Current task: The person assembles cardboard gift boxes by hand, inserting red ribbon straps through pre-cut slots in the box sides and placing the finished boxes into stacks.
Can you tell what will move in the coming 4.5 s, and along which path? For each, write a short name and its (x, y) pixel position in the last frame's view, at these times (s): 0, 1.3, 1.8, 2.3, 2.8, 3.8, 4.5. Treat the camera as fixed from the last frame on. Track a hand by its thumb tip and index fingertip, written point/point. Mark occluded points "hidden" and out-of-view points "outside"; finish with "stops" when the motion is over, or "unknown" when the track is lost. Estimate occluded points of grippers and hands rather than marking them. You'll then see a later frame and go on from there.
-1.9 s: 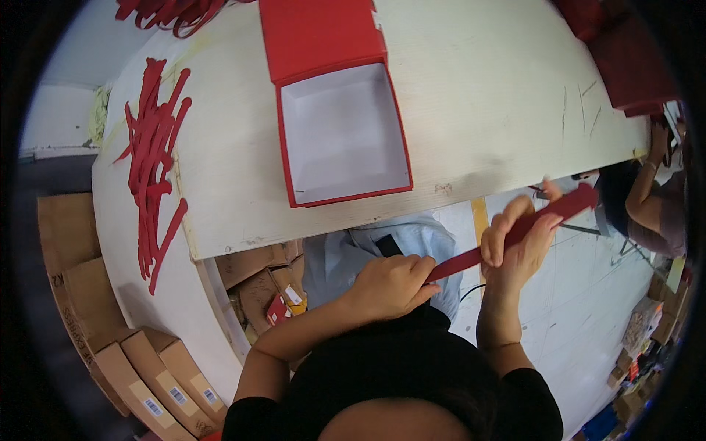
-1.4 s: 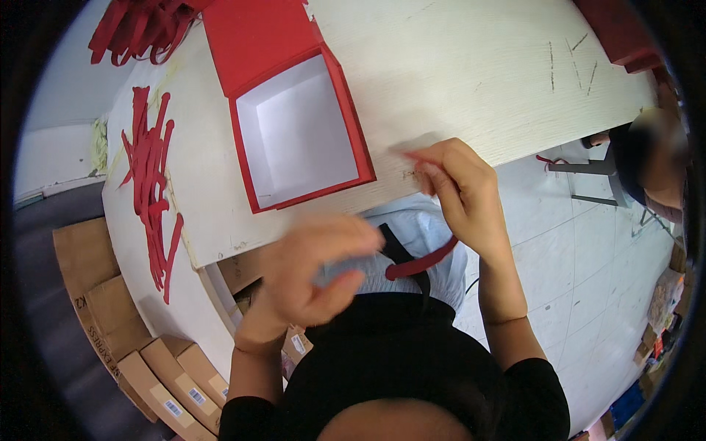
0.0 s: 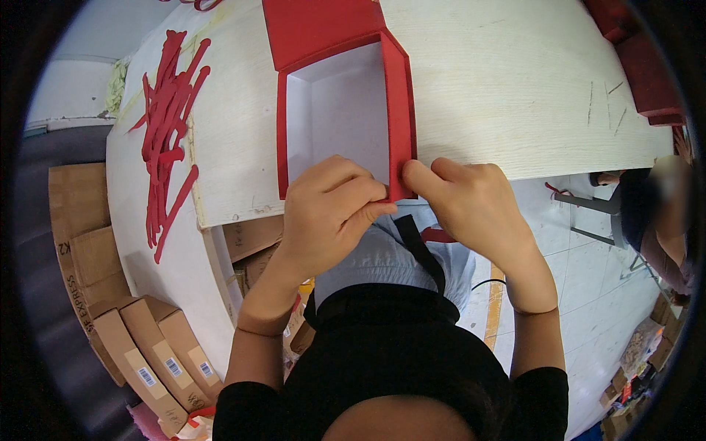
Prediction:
red gift box with floral lid: (344, 121) (349, 115) (350, 111) (351, 113) (350, 111) (366, 122) (366, 122)
red ribbon strap: (441, 235) (452, 243) (452, 244) (453, 249) (459, 261) (492, 208) (453, 222)
left hand: (392, 209)/(367, 198) (397, 174)/(399, 170) (393, 176)/(385, 167) (391, 180)/(381, 171) (390, 180)/(381, 169) (431, 286)/(441, 260) (384, 242)/(382, 234)
right hand: (431, 191)/(419, 177) (426, 178)/(433, 175) (424, 185)/(426, 166) (424, 186)/(425, 176) (434, 185)/(436, 183) (486, 202)/(474, 225) (448, 210)/(443, 222)

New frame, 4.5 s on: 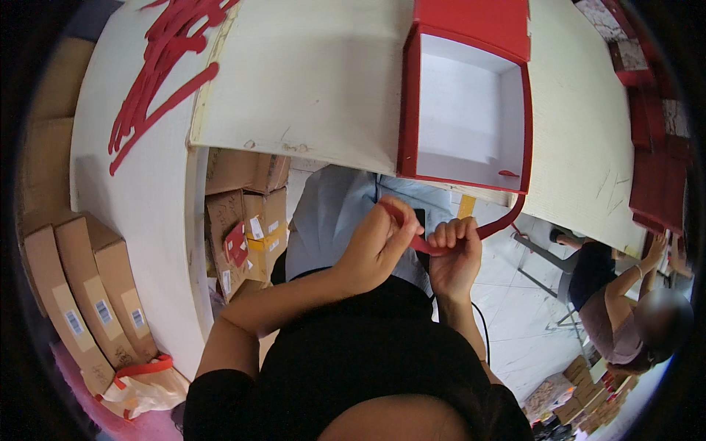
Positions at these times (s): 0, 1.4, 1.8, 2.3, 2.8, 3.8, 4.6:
red gift box with floral lid: (468, 110) (479, 101) (470, 100) (454, 102) (447, 102) stops
red ribbon strap: (481, 233) (415, 239) (407, 211) (393, 219) (405, 231) (414, 237) (417, 242)
left hand: (414, 230)/(414, 221) (394, 148)/(411, 138) (375, 154)/(390, 144) (358, 147)/(364, 139) (361, 160)/(363, 150) (382, 194)/(386, 157) (383, 193)/(382, 162)
right hand: (472, 220)/(463, 228) (463, 198)/(471, 187) (452, 193)/(457, 185) (444, 190)/(445, 182) (410, 159)/(405, 149) (392, 167)/(402, 162) (394, 169)/(392, 161)

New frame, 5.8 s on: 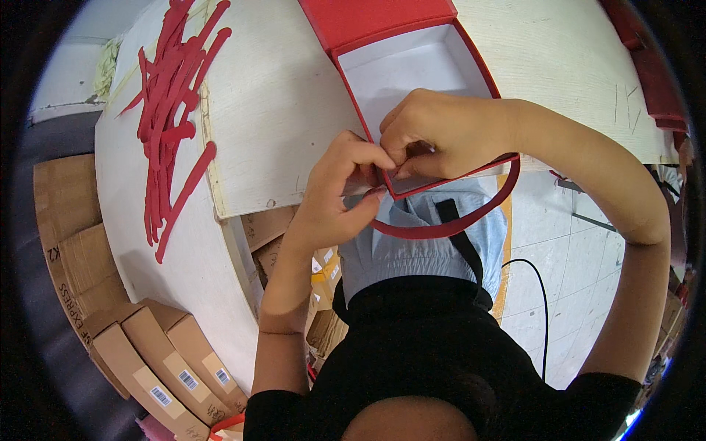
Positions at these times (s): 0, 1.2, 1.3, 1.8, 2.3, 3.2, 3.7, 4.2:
red gift box with floral lid: (417, 90) (416, 105) (414, 104) (416, 109) (405, 68) hidden hidden hidden
red ribbon strap: (450, 229) (427, 242) (429, 246) (432, 252) (424, 226) hidden hidden hidden
left hand: (380, 189)/(386, 165) (350, 188)/(341, 112) (348, 191)/(332, 113) (282, 161)/(297, 119) (360, 165)/(296, 71) unknown
right hand: (415, 169)/(413, 168) outside outside (514, 128)/(478, 92) (516, 97)/(456, 47) (404, 8)/(401, 2) unknown

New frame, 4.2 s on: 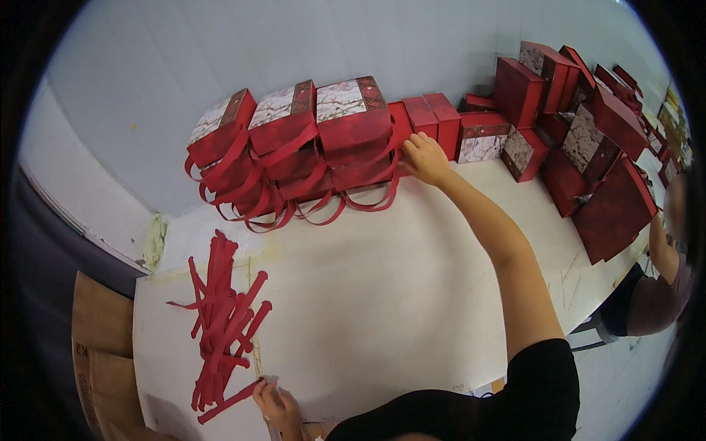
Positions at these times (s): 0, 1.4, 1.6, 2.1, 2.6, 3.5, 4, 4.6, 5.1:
red gift box with floral lid: (400, 132) (429, 314) (369, 334) (370, 348) (369, 357) (383, 360) (373, 365) stops
red ribbon strap: (229, 401) (229, 401) (229, 401) (229, 401) (229, 401) (229, 401) (229, 401) (242, 419) outside
left hand: (279, 395)/(273, 386) (396, 343)/(387, 307) (347, 364)/(332, 360) (352, 390)/(345, 394) (337, 394)/(350, 386) (368, 406)/(371, 402) (332, 402)/(325, 387) (263, 381)/(254, 380) (383, 424)/(373, 424)
right hand: (404, 161)/(406, 148) (461, 233)/(446, 240) (445, 294)/(447, 278) (413, 369)/(424, 374) (422, 381)/(394, 379) (367, 224)/(372, 231) (439, 297)/(436, 282) (436, 340)/(434, 331) (375, 427)/(357, 409)

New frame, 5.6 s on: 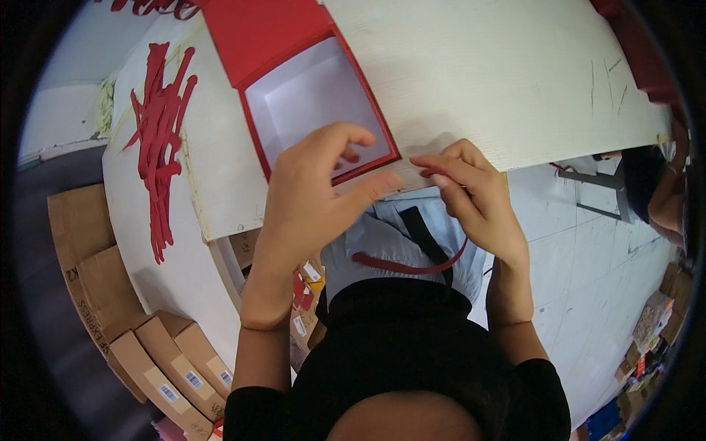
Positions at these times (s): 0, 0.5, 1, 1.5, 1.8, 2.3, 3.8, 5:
red gift box with floral lid: (318, 110) (315, 128) (309, 131) (301, 138) (306, 140) (314, 144) (315, 146) (336, 139)
red ribbon strap: (430, 269) (427, 242) (404, 247) (389, 246) (396, 233) (414, 229) (426, 207) (447, 246)
left hand: (380, 170)/(366, 146) (376, 209)/(350, 210) (367, 223)/(338, 223) (361, 232)/(339, 230) (370, 234)/(340, 231) (384, 231)/(361, 219) (367, 193)/(370, 184) (373, 242)/(374, 226)
right hand: (439, 174)/(421, 164) (403, 174)/(405, 166) (385, 181)/(390, 170) (381, 192)/(383, 182) (393, 200)/(390, 187) (416, 202)/(410, 188) (390, 220)/(395, 181) (465, 185)/(463, 161)

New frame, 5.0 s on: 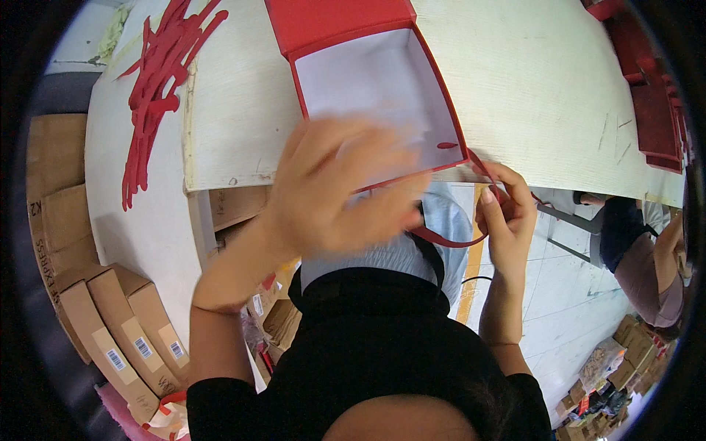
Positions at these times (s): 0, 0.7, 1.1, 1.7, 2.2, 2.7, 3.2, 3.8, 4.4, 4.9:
red gift box with floral lid: (377, 105) (377, 105) (377, 105) (368, 103) (385, 80) (374, 88) (367, 94) (368, 98) (363, 99) (359, 99)
red ribbon strap: (463, 243) (430, 251) (423, 257) (338, 225) (382, 282) (394, 274) (356, 245) (343, 215) (344, 256) (349, 261)
left hand: (399, 223)/(412, 204) (353, 207)/(353, 188) (378, 258)/(369, 200) (312, 220)/(271, 187) (334, 244)/(323, 203) (349, 256)/(334, 220) (324, 226)/(307, 179) (322, 188)/(318, 177) (319, 190)/(317, 178) (326, 182)/(320, 174)
right hand: (482, 190)/(485, 167) (485, 202)/(488, 188) (480, 195)/(484, 183) (378, 199)/(368, 168) (399, 186)/(404, 169) (388, 190)/(391, 167) (381, 199)/(383, 177) (378, 201)/(372, 182) (369, 204)/(366, 184) (371, 207)/(363, 186)

